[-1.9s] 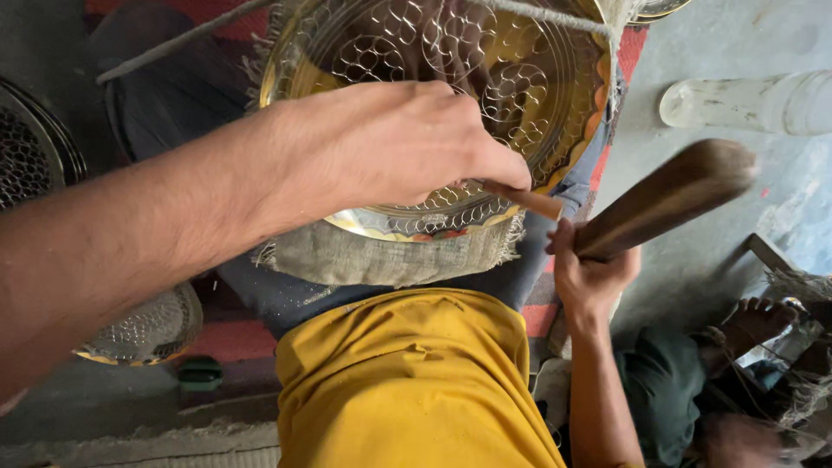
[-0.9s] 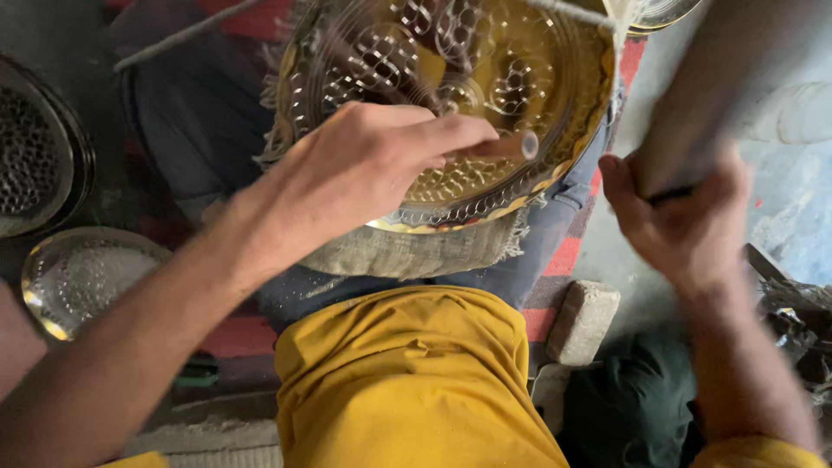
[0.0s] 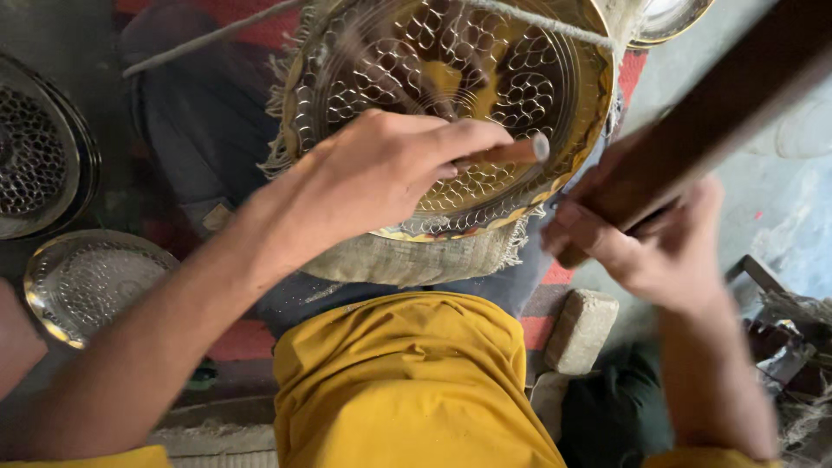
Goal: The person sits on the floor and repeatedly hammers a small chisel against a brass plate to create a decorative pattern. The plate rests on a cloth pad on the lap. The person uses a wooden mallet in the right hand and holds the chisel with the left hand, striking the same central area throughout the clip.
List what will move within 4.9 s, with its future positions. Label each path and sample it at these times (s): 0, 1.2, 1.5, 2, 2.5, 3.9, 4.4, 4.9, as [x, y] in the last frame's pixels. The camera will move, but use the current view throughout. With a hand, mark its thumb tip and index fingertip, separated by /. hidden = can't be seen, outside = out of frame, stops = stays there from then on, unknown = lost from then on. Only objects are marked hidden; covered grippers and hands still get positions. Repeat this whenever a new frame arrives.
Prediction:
dark wooden mallet stick: [709, 117] [589, 210] [701, 173] [523, 124] [406, 105] [639, 181] [737, 183] [695, 234]
small wooden-handled chisel: [501, 153] [506, 206] [504, 189] [477, 159] [385, 154] [485, 178] [485, 174] [500, 209]
left hand: [453, 166]/[500, 134] [452, 168]/[512, 187] [417, 154]/[494, 163] [431, 175]/[467, 142] [409, 175]/[396, 150] [440, 172]/[494, 153] [441, 179]/[494, 152] [432, 168]/[505, 180]
right hand: [578, 208]/[591, 183] [542, 239]/[561, 251] [574, 216]/[588, 228] [599, 164]/[629, 169] [578, 118]/[584, 72] [586, 217]/[607, 217] [617, 211]/[637, 219] [553, 243]/[573, 252]

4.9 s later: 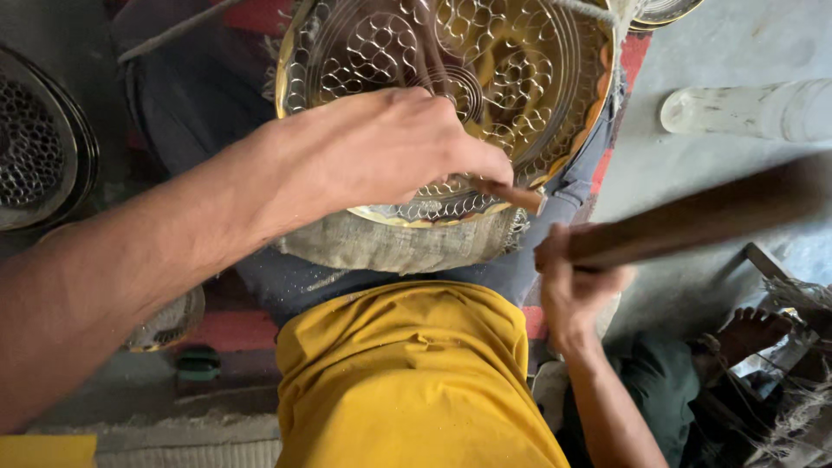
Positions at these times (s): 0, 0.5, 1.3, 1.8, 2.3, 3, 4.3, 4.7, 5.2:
dark wooden mallet stick: [699, 217] [689, 135] [525, 115] [653, 45] [711, 69] outside [319, 30] [400, 18] [467, 50]
small wooden-handled chisel: [502, 192] [471, 122] [434, 153] [364, 185] [400, 92] [441, 109] [384, 114] [405, 105] [417, 108]
left hand: [433, 151]/[507, 164] [454, 142]/[481, 99] [434, 167]/[446, 114] [391, 138]/[368, 133] [419, 127]/[407, 81] [422, 142]/[423, 88] [409, 130]/[390, 109] [414, 131]/[408, 93] [417, 140]/[406, 99]
right hand: [555, 229]/[575, 238] [559, 212]/[568, 220] [639, 137]/[673, 121] [591, 138]/[620, 123] [593, 156]/[606, 159] [658, 53]/[679, 8] [574, 33]/outside [607, 31]/outside [635, 64]/[663, 15]

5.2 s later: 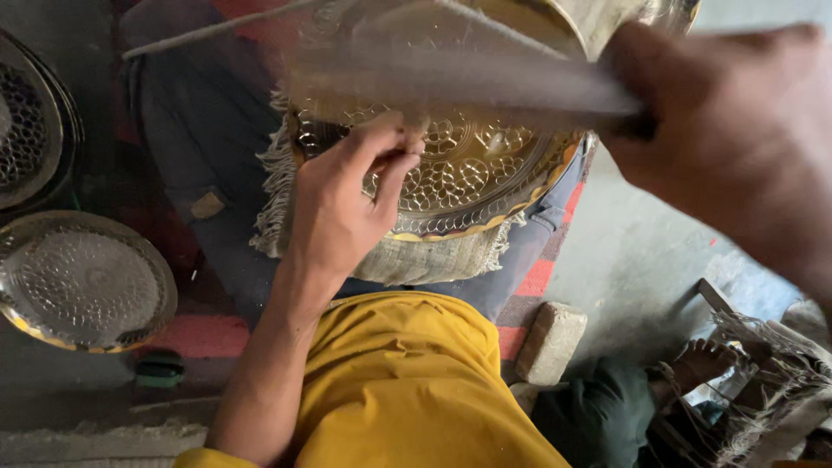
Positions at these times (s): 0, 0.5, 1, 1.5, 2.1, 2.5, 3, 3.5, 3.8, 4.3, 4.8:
dark wooden mallet stick: [462, 83] [620, 147] [633, 113] [676, 123] [666, 164] [659, 190] [650, 223] [645, 211] [569, 243] [594, 282] [544, 217]
small wooden-handled chisel: [413, 130] [261, 34] [303, 70] [289, 93] [277, 169] [259, 202] [468, 101] [509, 181] [507, 192] [499, 228] [498, 195]
engraved brass plate: [439, 122] [437, 116] [443, 120] [440, 121] [441, 126] [454, 112] stops
left hand: [410, 158]/[404, 121] [310, 116]/[267, 48] [325, 145]/[285, 76] [321, 154]/[286, 93] [334, 194]/[288, 158] [332, 204]/[270, 156] [460, 145]/[483, 89] [456, 159]/[513, 160] [445, 149]/[516, 170] [457, 181]/[495, 215] [437, 146]/[508, 174]
right hand: [605, 110]/[628, 73] [519, 215]/[526, 213] [539, 193]/[555, 190] [550, 178]/[559, 178] outside [672, 446]/[669, 414] [531, 272]/[553, 252] [539, 271]/[553, 269] [525, 265]/[548, 275] [495, 263]/[518, 269] [526, 259]/[549, 275]

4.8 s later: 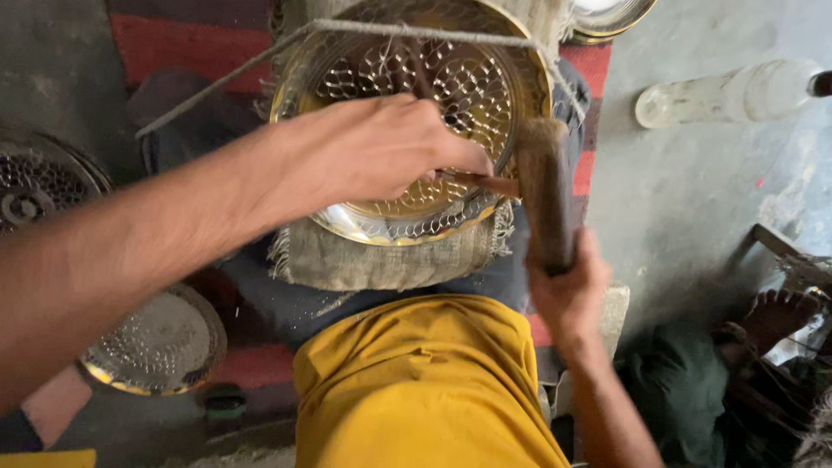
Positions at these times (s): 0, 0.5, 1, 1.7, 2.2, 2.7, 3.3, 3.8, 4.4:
dark wooden mallet stick: [546, 195] [531, 80] [427, 49] [656, 61] [629, 183] [579, 236] [618, 136] [406, 130] [442, 65]
small wooden-handled chisel: [484, 183] [445, 145] [382, 153] [468, 159] [481, 181] [482, 212] [456, 164] [382, 171] [427, 145]
left hand: [414, 151]/[489, 161] [421, 170]/[440, 133] [397, 175]/[381, 148] [425, 169]/[465, 139] [417, 163]/[482, 159] [427, 182]/[481, 198] [409, 167]/[457, 146] [391, 179]/[378, 156] [415, 174]/[420, 130]
right hand: [536, 240]/[562, 251] [593, 147]/[625, 131] [546, 113]/[567, 69] [559, 182]/[573, 172] [546, 216]/[569, 225] [510, 247]/[542, 244] [566, 186]/[585, 183] [547, 110]/[560, 89] [528, 145]/[550, 106]

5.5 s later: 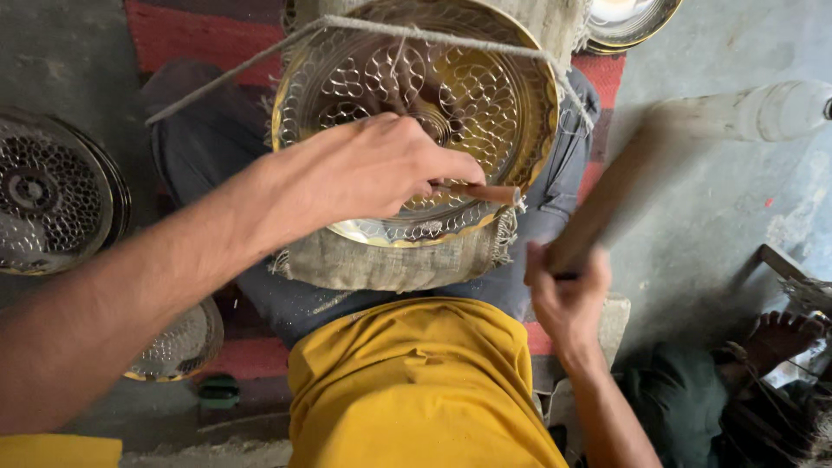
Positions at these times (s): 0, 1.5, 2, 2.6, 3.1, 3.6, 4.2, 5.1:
dark wooden mallet stick: [611, 192] [529, 82] [587, 97] [599, 256] [605, 126] [626, 90] [464, 94] [546, 226]
small wooden-handled chisel: [480, 192] [431, 165] [444, 173] [473, 227] [450, 172] [451, 174] [419, 168] [474, 221]
left hand: [411, 184]/[476, 172] [416, 186]/[424, 148] [418, 188]/[438, 155] [416, 198]/[468, 208] [421, 192]/[449, 157] [411, 190]/[447, 157] [408, 192]/[414, 162] [416, 198]/[476, 203]
right hand: [537, 244]/[561, 249] [534, 178]/[546, 143] [561, 185]/[585, 167] [506, 261]/[527, 267] [551, 224]/[563, 218] [561, 183]/[581, 178] [572, 143]/[587, 114] [518, 259]/[536, 258]

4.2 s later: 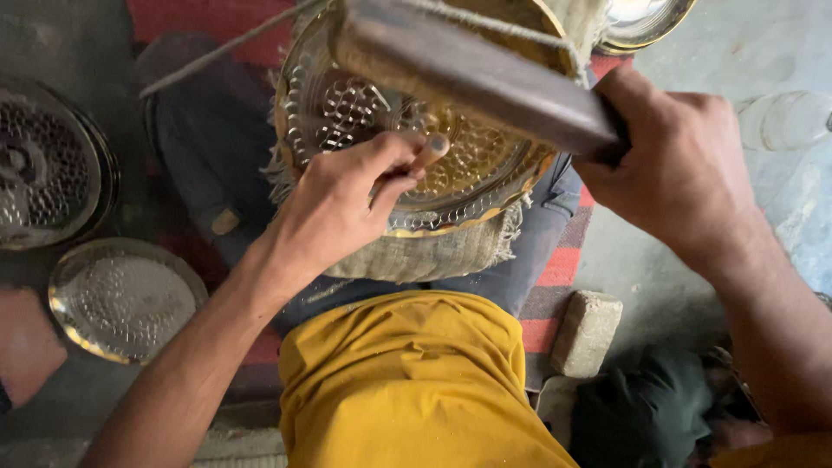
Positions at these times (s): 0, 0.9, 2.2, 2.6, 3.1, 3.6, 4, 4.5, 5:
dark wooden mallet stick: [478, 81] [548, 223] [494, 132] [456, 120] [454, 58] [486, 136] [533, 198] [572, 279] [656, 183]
small wooden-handled chisel: [426, 156] [481, 213] [433, 166] [404, 161] [412, 157] [429, 166] [474, 202] [472, 239] [457, 174]
left hand: [414, 180]/[422, 149] [421, 187]/[483, 195] [416, 185]/[435, 149] [401, 185]/[397, 146] [412, 186]/[406, 150] [420, 186]/[430, 148] [412, 192]/[478, 184] [429, 208]/[480, 227] [427, 191]/[465, 155]
right hand: [586, 138]/[604, 108] [519, 255]/[537, 255] [569, 177]/[594, 145] [575, 136]/[585, 114] [580, 143]/[591, 95] [570, 180]/[601, 150] [524, 251]/[553, 247] [493, 273]/[511, 279] [542, 244]/[545, 240]

